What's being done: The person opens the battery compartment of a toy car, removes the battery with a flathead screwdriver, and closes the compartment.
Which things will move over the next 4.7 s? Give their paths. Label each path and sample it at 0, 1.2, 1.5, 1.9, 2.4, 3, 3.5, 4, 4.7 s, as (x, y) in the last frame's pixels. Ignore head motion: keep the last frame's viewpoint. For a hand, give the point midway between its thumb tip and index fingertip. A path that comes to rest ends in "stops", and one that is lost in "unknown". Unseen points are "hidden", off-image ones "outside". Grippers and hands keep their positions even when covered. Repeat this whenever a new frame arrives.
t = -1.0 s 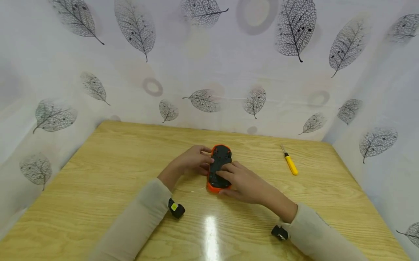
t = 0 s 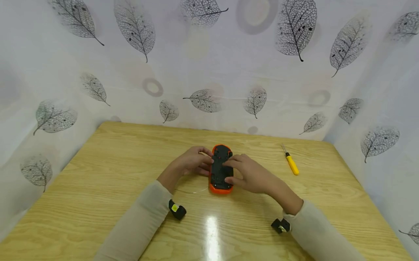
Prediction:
right hand: (224, 174) (225, 163) (225, 163) (225, 165) (226, 165) (225, 164) (226, 164) (227, 164) (229, 158)

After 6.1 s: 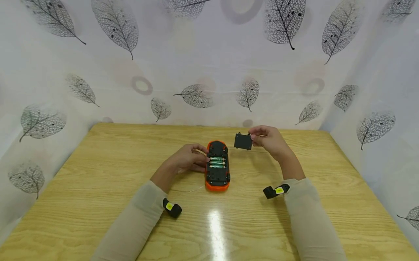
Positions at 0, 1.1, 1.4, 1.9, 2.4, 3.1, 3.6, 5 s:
black battery cover: (243, 141) (251, 152) stops
yellow-handled screwdriver: (287, 154) (287, 154) (287, 154) (287, 154) (287, 154) (287, 153) (286, 151) (257, 142)
right hand: (250, 135) (257, 144) (257, 144) (261, 142) (276, 135) (285, 148) (284, 151) (255, 142)

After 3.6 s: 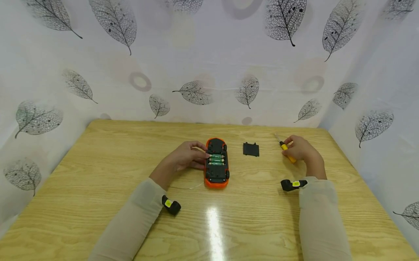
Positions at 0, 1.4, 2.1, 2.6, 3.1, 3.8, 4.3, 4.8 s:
yellow-handled screwdriver: (285, 149) (257, 139) (247, 140) (240, 145) (241, 148) (235, 150) (231, 151) (227, 151)
right hand: (283, 149) (254, 139) (243, 141) (236, 145) (237, 151) (237, 150) (238, 149) (236, 147)

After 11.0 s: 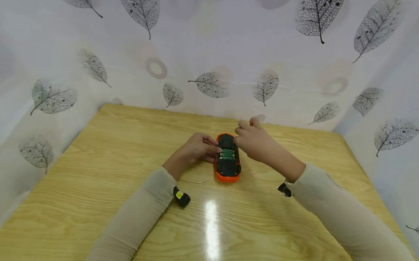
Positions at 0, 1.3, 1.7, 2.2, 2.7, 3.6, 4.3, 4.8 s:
yellow-handled screwdriver: (235, 145) (251, 145) (253, 145) (254, 145) (247, 148) (245, 150) (258, 150) (255, 153)
right hand: (243, 145) (249, 146) (249, 148) (251, 147) (248, 149) (248, 149) (250, 153) (250, 155)

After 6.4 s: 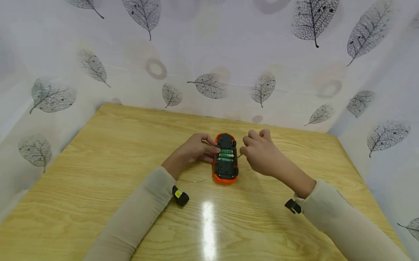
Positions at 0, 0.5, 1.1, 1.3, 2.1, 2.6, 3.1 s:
yellow-handled screwdriver: (241, 155) (247, 155) (255, 155) (255, 155) (265, 151) (282, 146) (290, 151)
right hand: (245, 153) (246, 156) (248, 159) (248, 159) (257, 153) (273, 147) (281, 143)

